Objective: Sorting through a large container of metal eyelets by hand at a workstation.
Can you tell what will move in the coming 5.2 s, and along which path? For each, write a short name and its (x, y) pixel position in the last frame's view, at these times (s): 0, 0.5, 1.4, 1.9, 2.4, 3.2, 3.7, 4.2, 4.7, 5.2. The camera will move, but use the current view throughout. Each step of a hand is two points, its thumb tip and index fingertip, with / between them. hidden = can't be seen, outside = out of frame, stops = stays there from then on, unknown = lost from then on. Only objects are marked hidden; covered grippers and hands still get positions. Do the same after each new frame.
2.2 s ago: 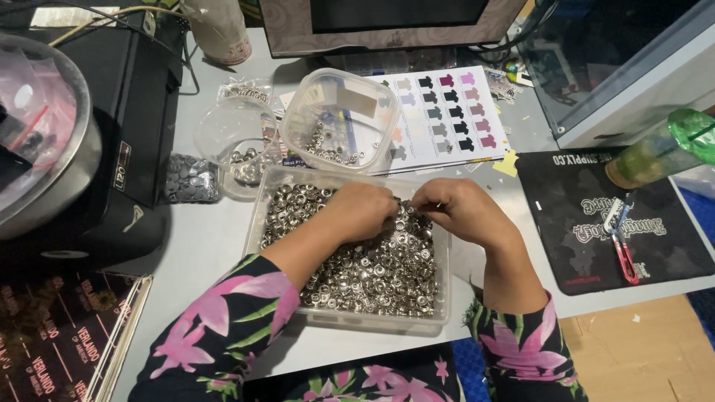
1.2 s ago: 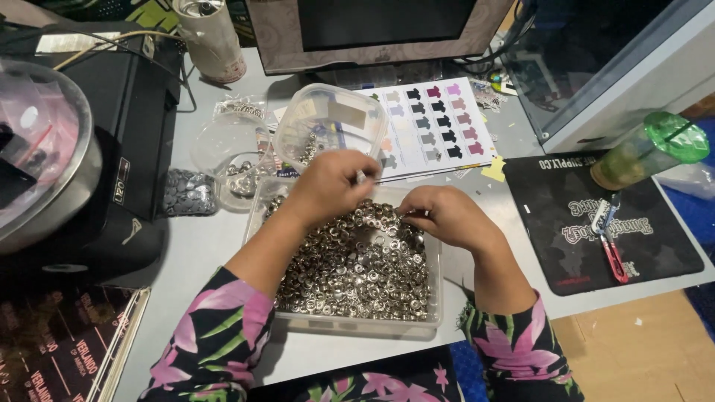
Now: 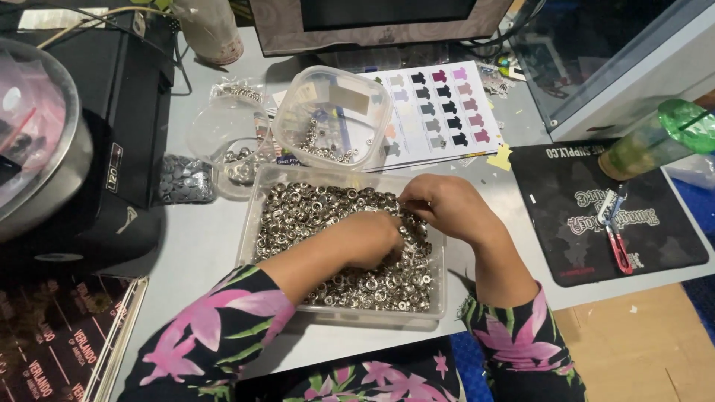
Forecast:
left hand: (375, 253)/(391, 254) (348, 205)/(348, 207) (389, 244)/(385, 241) (382, 203)/(389, 202) (335, 140)/(337, 139) (385, 203)/(382, 203) (381, 226)/(387, 227) (376, 227)/(373, 220) (402, 245)/(415, 233) (346, 224)/(353, 228)
right hand: (407, 204)/(403, 204) (410, 208)/(402, 207) (412, 239)/(411, 240) (403, 243)/(402, 244) (409, 235)/(398, 242) (406, 245)/(400, 240) (401, 149)/(392, 149) (369, 145)/(357, 143) (407, 148)/(399, 147) (395, 234)/(389, 234)

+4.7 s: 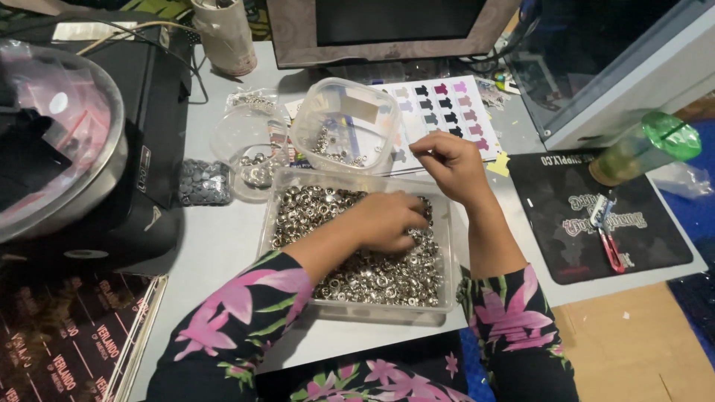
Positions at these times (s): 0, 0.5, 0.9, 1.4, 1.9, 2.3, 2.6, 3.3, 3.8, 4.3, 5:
left hand: (413, 242)/(425, 231) (359, 223)/(365, 227) (375, 288)/(370, 257) (393, 250)/(393, 245) (400, 264)/(398, 256) (397, 261)/(393, 254) (397, 243)/(398, 243) (353, 158)/(351, 164) (392, 199)/(386, 203) (395, 218)/(399, 218) (377, 157)/(378, 157)
right hand: (418, 151)/(411, 150) (408, 230)/(402, 230) (403, 286)/(402, 262) (412, 215)/(399, 214) (404, 219)/(395, 214) (401, 218)/(395, 213) (406, 219)/(402, 214) (407, 273)/(408, 264) (407, 263)/(407, 261) (400, 215)/(403, 213) (402, 225)/(401, 223)

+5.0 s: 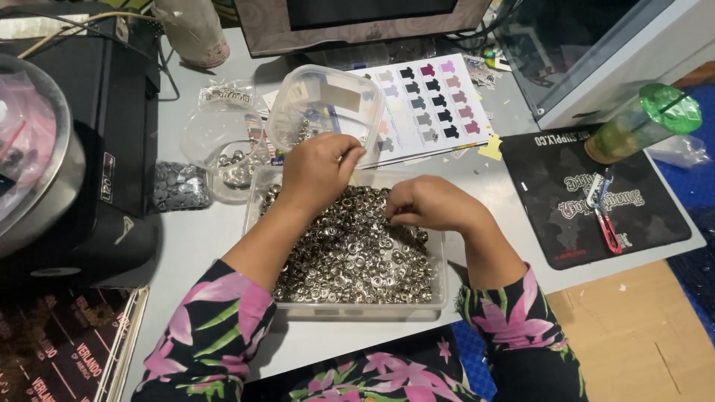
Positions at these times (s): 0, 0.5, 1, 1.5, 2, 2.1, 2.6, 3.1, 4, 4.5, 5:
left hand: (360, 152)/(360, 151) (396, 204)/(387, 202) (409, 246)/(415, 243) (408, 246)/(409, 243) (406, 246)/(405, 240) (407, 243)/(405, 242) (393, 201)/(388, 198) (349, 146)/(347, 154) (372, 256)/(375, 253) (380, 242)/(384, 240) (377, 238)/(379, 235)
right hand: (390, 222)/(389, 219) (398, 185)/(391, 181) (397, 187)/(389, 183) (393, 188)/(388, 185) (392, 189)/(388, 185) (392, 189)/(387, 184) (392, 187)/(390, 183) (392, 186)/(387, 183) (405, 234)/(411, 230) (413, 229)/(416, 231) (415, 223)/(412, 224)

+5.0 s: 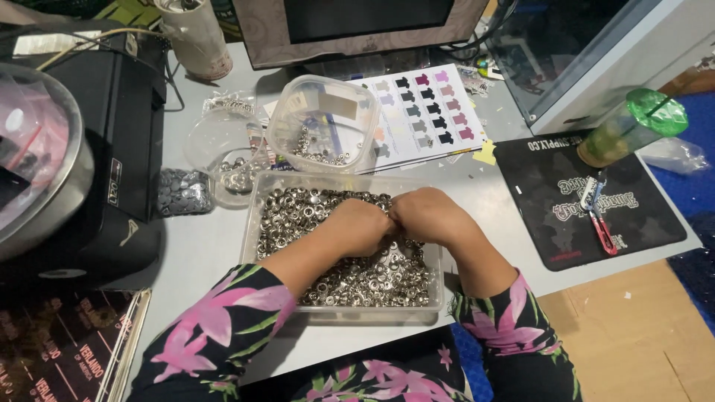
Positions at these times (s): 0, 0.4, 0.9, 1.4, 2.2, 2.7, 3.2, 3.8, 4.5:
small silver metal eyelet: hidden hidden hidden (388, 191) (352, 156) hidden hidden hidden hidden
left hand: (374, 240)/(375, 238) (366, 232)/(364, 225) (371, 232)/(375, 226) (389, 198)/(392, 199) (361, 156)/(364, 157) (379, 211)/(374, 209) (368, 236)/(365, 234) (375, 185)/(382, 184) (378, 181)/(380, 182)
right hand: (410, 225)/(407, 227) (406, 229)/(405, 230) (410, 228)/(413, 233) (389, 192)/(388, 193) (410, 247)/(413, 248) (403, 235)/(409, 238) (398, 240)/(400, 239) (380, 189)/(384, 190) (398, 221)/(394, 222)

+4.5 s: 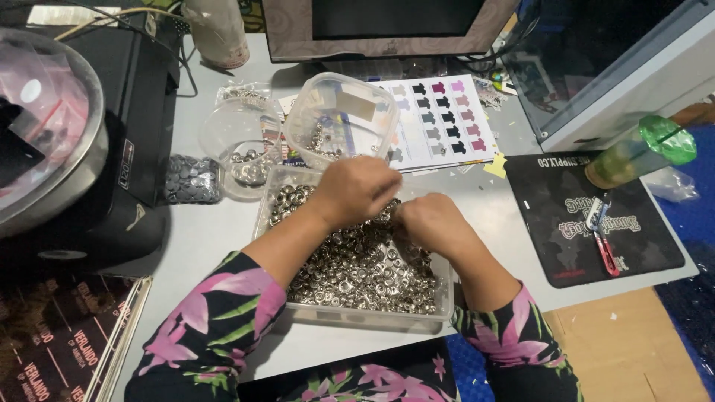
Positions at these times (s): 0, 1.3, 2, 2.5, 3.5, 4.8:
left hand: (397, 186)/(398, 186) (396, 240)/(411, 246) (399, 241)/(404, 246) (398, 241)/(398, 241) (407, 255)/(409, 246) (398, 200)/(382, 205)
right hand: (409, 227)/(404, 228) (418, 211)/(413, 211) (418, 213)/(413, 211) (417, 213)/(414, 215) (417, 211)/(413, 214) (423, 223)/(418, 220)

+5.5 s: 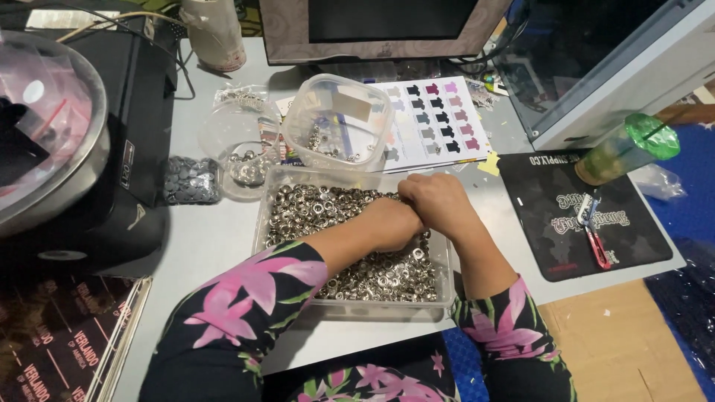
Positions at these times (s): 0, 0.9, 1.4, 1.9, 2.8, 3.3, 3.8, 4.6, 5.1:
left hand: (411, 233)/(406, 236) (419, 244)/(408, 241) (388, 158)/(403, 150) (378, 148)/(384, 147) (380, 204)/(376, 211) (368, 215)/(369, 212) (368, 219)/(372, 218) (407, 179)/(414, 183) (357, 144)/(359, 146)
right hand: (410, 193)/(410, 198) (400, 196)/(406, 198) (415, 186)/(414, 182) (410, 233)/(393, 226) (415, 212)/(408, 216) (405, 212)/(398, 216) (407, 215)/(404, 220) (414, 180)/(417, 181) (415, 218)/(386, 217)

